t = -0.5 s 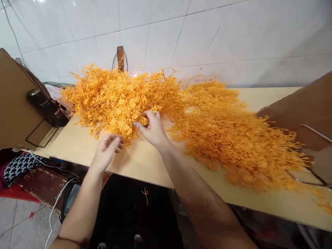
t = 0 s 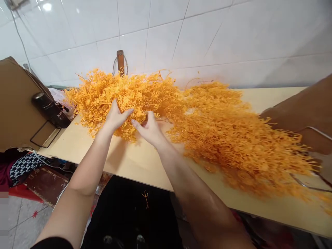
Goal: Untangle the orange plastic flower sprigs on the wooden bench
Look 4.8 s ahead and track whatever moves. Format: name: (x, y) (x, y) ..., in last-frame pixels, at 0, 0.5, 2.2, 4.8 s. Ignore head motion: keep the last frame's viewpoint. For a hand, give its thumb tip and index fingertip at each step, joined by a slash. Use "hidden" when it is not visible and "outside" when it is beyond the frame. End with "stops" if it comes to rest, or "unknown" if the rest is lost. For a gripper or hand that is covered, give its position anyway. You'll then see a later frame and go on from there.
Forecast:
tangled bunch of orange plastic flower sprigs: (119, 102) (118, 101) (121, 105) (111, 99)
left hand: (134, 109)/(122, 97) (120, 108)/(115, 100) (96, 109)/(89, 103) (83, 76)/(83, 75)
right hand: (132, 119)/(139, 112) (128, 108)/(134, 102) (161, 118)/(162, 117) (127, 114)/(130, 106)

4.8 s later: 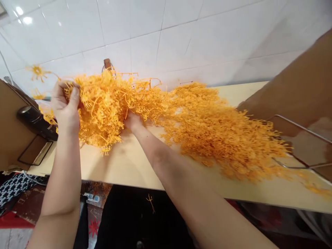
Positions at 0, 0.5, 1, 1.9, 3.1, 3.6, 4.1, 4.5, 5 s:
tangled bunch of orange plastic flower sprigs: (106, 107) (110, 104) (111, 101) (114, 102) hidden (120, 99) (126, 98) (119, 98) (118, 99)
left hand: (78, 88)/(77, 86) (123, 122)/(111, 109) (124, 117)/(112, 111) (152, 118)/(149, 117) unknown
right hand: (123, 120)/(124, 112) (141, 122)/(142, 115) (163, 122)/(157, 122) (197, 129)/(188, 124) (156, 126)/(153, 131) (161, 119)/(165, 125) (161, 122)/(161, 124) (155, 131)/(158, 131) (155, 130)/(160, 137)

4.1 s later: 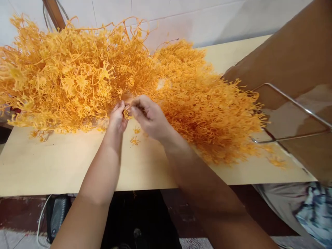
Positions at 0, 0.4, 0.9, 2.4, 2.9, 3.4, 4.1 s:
tangled bunch of orange plastic flower sprigs: (73, 76) (72, 76) (71, 78) (70, 79) (70, 81) (68, 85) (72, 87)
right hand: (132, 110)/(132, 113) (128, 120)/(131, 119) (124, 125)/(131, 134) (121, 127)/(123, 113) (132, 118)/(129, 116) (130, 132)/(130, 138) (133, 94)/(138, 100)

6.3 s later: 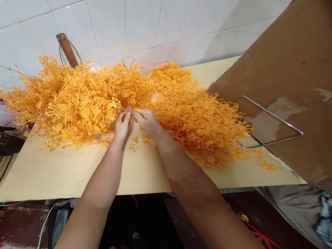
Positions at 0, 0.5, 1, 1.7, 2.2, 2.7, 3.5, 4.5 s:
tangled bunch of orange plastic flower sprigs: (80, 102) (77, 104) (82, 107) (64, 112) (69, 116) (69, 114) (58, 125) (73, 116)
left hand: (129, 113)/(129, 118) (132, 116)/(132, 123) (130, 129)/(129, 123) (91, 118)/(87, 116) (72, 130)/(68, 120) (72, 137)/(72, 129) unknown

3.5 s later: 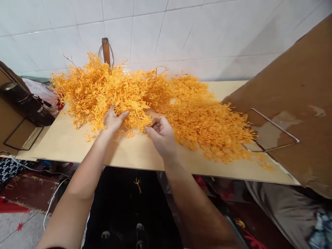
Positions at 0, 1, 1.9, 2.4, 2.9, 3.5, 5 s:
tangled bunch of orange plastic flower sprigs: (109, 95) (116, 93) stops
small orange flower sprig: hidden (100, 139) (100, 139) (100, 139) (100, 139) (127, 151) (141, 137)
right hand: (145, 126)/(150, 123) (143, 184)/(139, 182) (163, 165)/(158, 160) (128, 169)/(125, 164) (136, 170)/(132, 169) (130, 154)/(130, 153) (163, 150)/(164, 146)

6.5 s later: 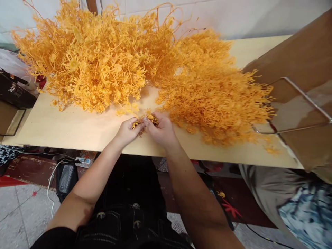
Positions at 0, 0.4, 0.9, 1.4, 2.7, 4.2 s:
left hand: (146, 124)/(144, 125) (149, 124)/(146, 126) (144, 124)/(144, 115) (147, 137)/(149, 115) (142, 113)/(141, 119) (152, 130)/(146, 138)
right hand: (143, 119)/(147, 124) (155, 110)/(159, 122) (164, 112)/(164, 108) (136, 124)/(138, 130) (135, 131)/(141, 126) (186, 91)/(187, 90)

